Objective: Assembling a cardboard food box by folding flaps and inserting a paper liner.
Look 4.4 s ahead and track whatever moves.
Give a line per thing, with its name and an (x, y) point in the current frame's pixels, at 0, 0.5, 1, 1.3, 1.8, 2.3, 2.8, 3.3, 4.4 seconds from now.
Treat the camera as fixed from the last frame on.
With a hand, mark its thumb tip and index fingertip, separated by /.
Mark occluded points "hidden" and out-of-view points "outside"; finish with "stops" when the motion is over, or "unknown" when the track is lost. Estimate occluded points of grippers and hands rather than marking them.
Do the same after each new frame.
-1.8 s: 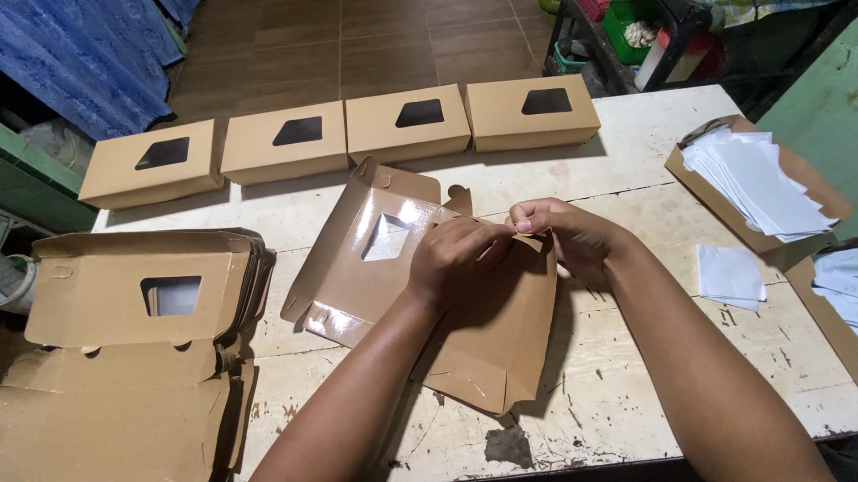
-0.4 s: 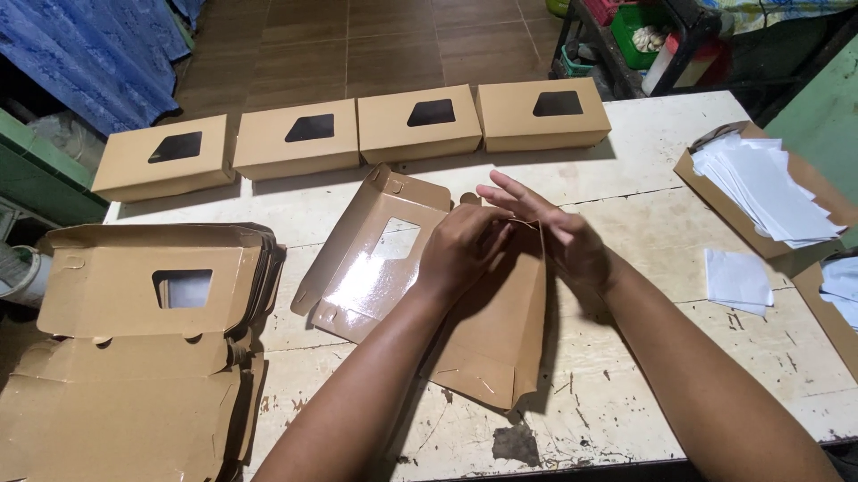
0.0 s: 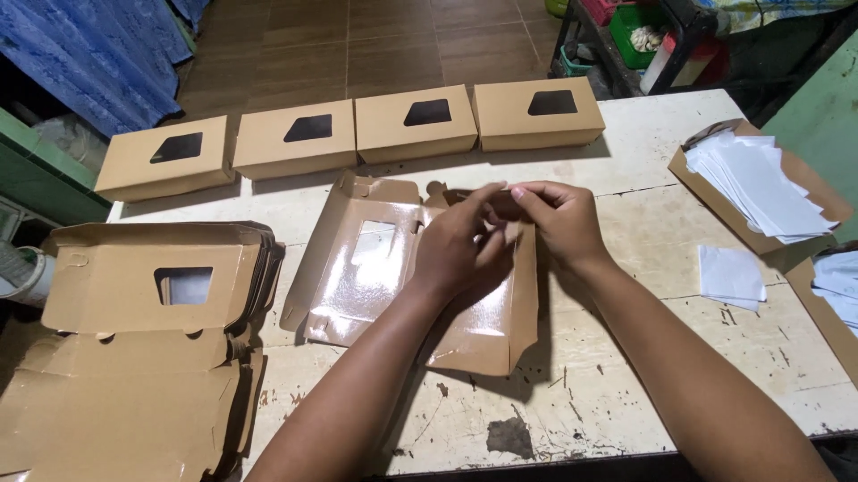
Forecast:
brown cardboard food box with window lid: (413, 274) (468, 266) (446, 245) (440, 241) (439, 246) (435, 243) (431, 242) (433, 241) (425, 196)
left hand: (500, 229)/(503, 187) (547, 386)/(576, 278) (496, 269)/(502, 258) (496, 268)/(504, 254) (489, 249)/(507, 256) (488, 251)/(503, 260) (488, 252)/(501, 259) (494, 256)/(494, 263) (550, 354)/(542, 359)
right hand: (506, 190)/(500, 188) (546, 181)/(537, 178) (551, 199)/(533, 194) (529, 268)/(534, 247) (505, 250)/(535, 246) (500, 254)/(496, 233) (501, 251)/(489, 235) (493, 237)/(482, 220) (520, 243)/(529, 236)

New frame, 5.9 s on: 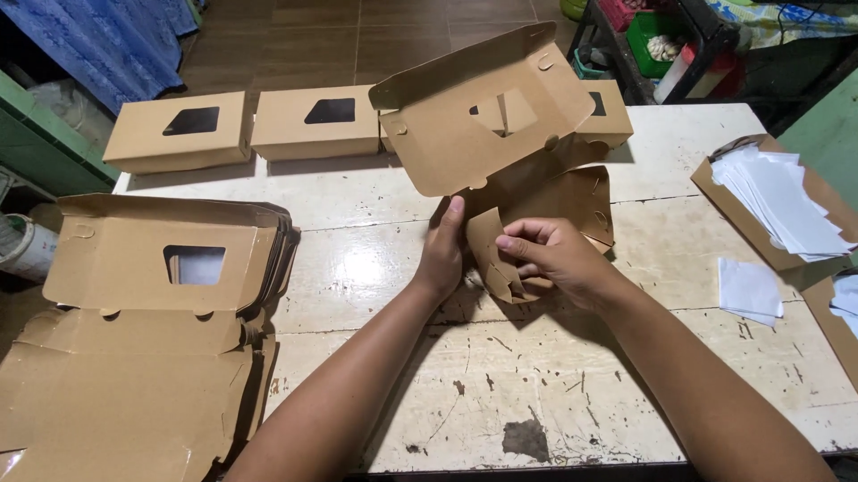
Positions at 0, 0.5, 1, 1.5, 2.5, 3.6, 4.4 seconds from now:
brown cardboard food box with window lid: (503, 167) (544, 178) (566, 238) (558, 213) (537, 185) (536, 170) (484, 174)
left hand: (459, 207)/(487, 199) (495, 217)/(494, 221) (497, 224)/(495, 169) (484, 215)/(501, 176) (459, 201)/(478, 230) (468, 199)/(480, 228) (396, 178)/(414, 182)
right hand: (496, 248)/(492, 249) (501, 229)/(496, 235) (504, 234)/(503, 235) (508, 237)/(511, 229) (507, 247)/(498, 240) (505, 254)/(497, 232) (651, 150)/(609, 152)

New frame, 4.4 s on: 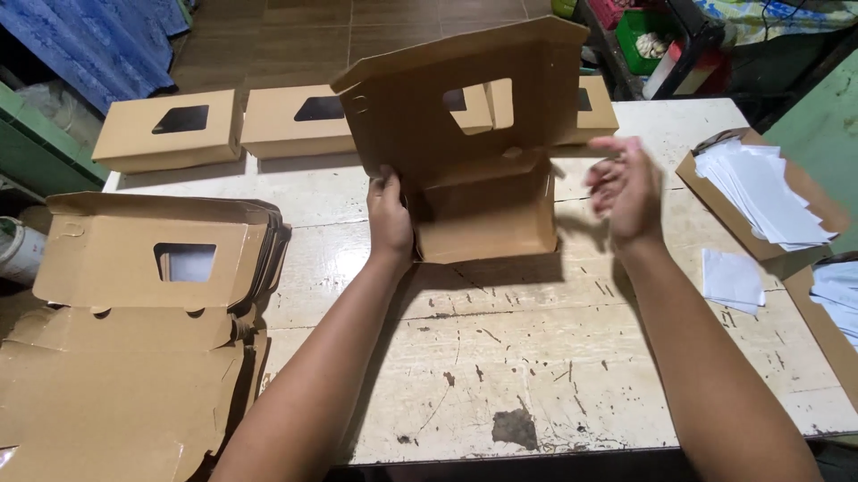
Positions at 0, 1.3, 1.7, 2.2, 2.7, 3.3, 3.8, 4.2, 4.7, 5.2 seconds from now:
brown cardboard food box with window lid: (472, 167) (444, 175) (451, 172) (449, 176) (447, 179) (449, 171) (461, 167) (478, 167) (488, 176) (478, 178)
left hand: (385, 172)/(404, 177) (498, 242)/(491, 208) (507, 249)/(496, 237) (503, 245)/(496, 233) (496, 246)/(493, 236) (508, 242)/(499, 239) (512, 243)/(500, 229) (532, 261)/(514, 235) (532, 281)/(517, 254) (542, 275)/(530, 262)
right hand: (633, 141)/(594, 145) (518, 216)/(508, 206) (511, 225)/(514, 216) (511, 219)/(514, 210) (510, 216)/(513, 210) (517, 225)/(516, 212) (514, 225)/(510, 205) (500, 235)/(498, 213) (527, 176)/(534, 189) (517, 183)/(518, 181)

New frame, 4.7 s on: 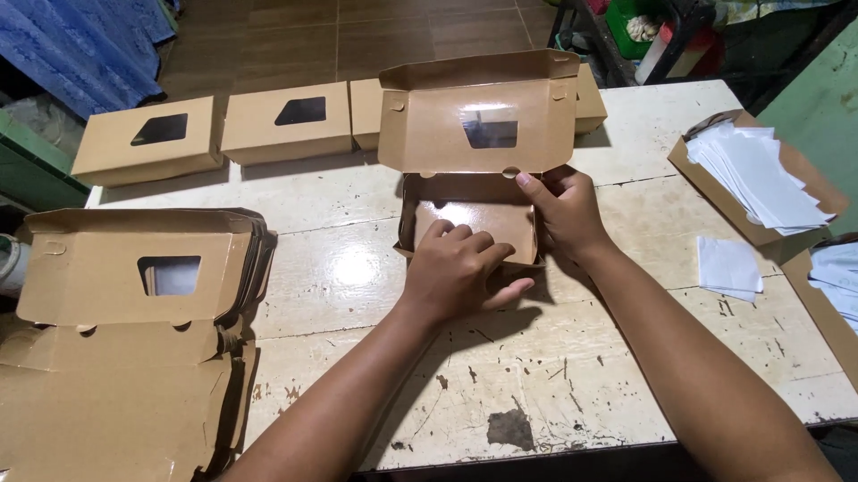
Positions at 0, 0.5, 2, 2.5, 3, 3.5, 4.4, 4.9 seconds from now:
brown cardboard food box with window lid: (473, 174) (463, 176) (412, 201) (412, 202) (413, 203) (421, 204) (529, 208) (517, 223)
left hand: (522, 279)/(506, 252) (531, 273)/(519, 260) (482, 221)/(479, 219) (480, 221)/(481, 221) (478, 236)/(479, 213) (491, 254)/(496, 214) (429, 203)/(414, 178) (432, 201)/(425, 203)
right hand: (513, 171)/(521, 185) (503, 179)/(504, 177) (497, 208)/(504, 207) (489, 219)/(493, 211) (490, 215)/(496, 210) (490, 216)/(513, 211) (638, 142)/(651, 148) (593, 174)/(625, 151)

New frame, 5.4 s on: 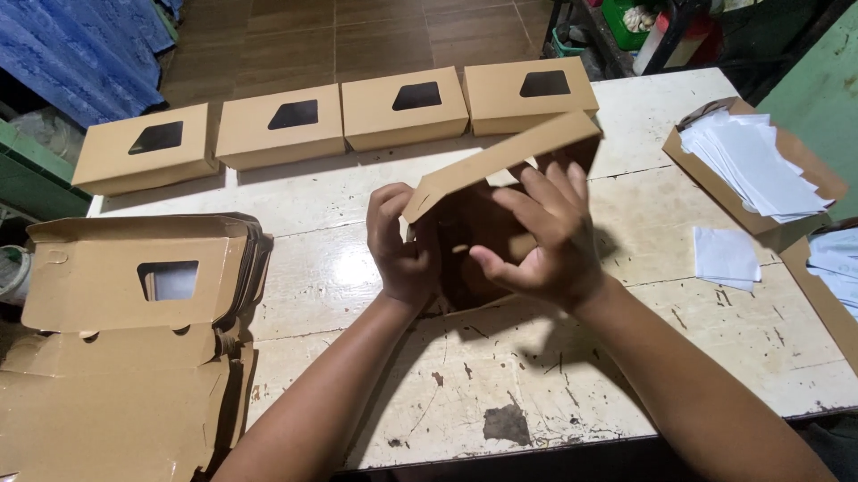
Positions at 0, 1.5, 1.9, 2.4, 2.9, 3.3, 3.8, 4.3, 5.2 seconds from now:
brown cardboard food box with window lid: (496, 214) (515, 182) (530, 183) (532, 181) (535, 184) (536, 179) (536, 181) (540, 187) (530, 175)
left hand: (421, 206)/(421, 201) (454, 218)/(451, 212) (464, 212)/(456, 208) (466, 215)/(456, 212) (465, 213)/(453, 209) (465, 212)/(453, 216) (460, 208)/(453, 211) (472, 219)/(461, 208) (481, 232)/(451, 165)
right hand: (473, 253)/(499, 205) (484, 211)/(491, 211) (484, 212)/(489, 215) (481, 216)/(486, 217) (482, 213)/(488, 219) (482, 209)/(488, 221) (482, 212)/(485, 221) (480, 208)/(485, 213) (486, 200)/(493, 201)

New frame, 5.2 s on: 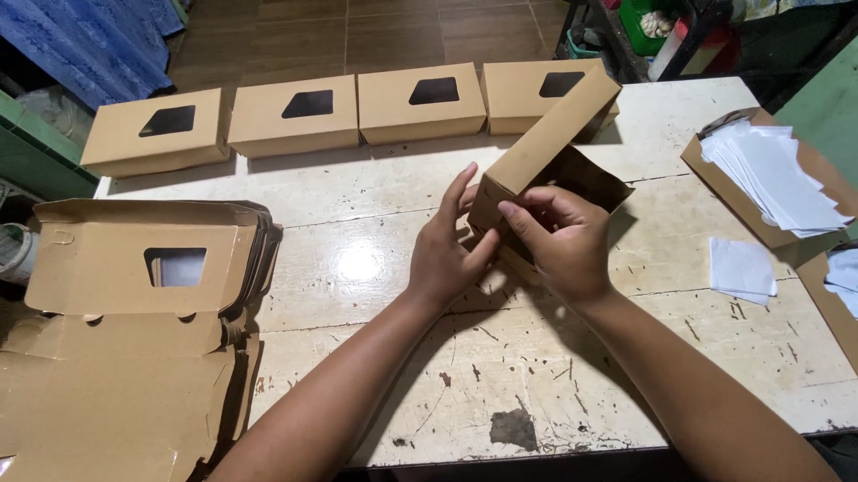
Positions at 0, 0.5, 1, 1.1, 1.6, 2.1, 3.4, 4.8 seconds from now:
brown cardboard food box with window lid: (550, 177) (485, 184) (491, 190) (497, 194) (501, 201) (501, 202) (483, 217) (518, 207)
white paper liner sheet: hidden hidden hidden hidden hidden hidden (760, 165) (492, 255)
left hand: (496, 232)/(469, 163) (399, 173)/(386, 150) (439, 203)/(401, 136) (445, 205)/(409, 138) (446, 204)/(408, 148) (440, 205)/(446, 176) (427, 226)/(428, 221) (443, 221)/(461, 211)
right hand: (503, 200)/(511, 202) (585, 138)/(585, 119) (536, 172)/(531, 187) (535, 186)/(536, 196) (564, 223)/(554, 211) (551, 220)/(541, 210) (767, 187)/(764, 190) (463, 329)/(469, 277)

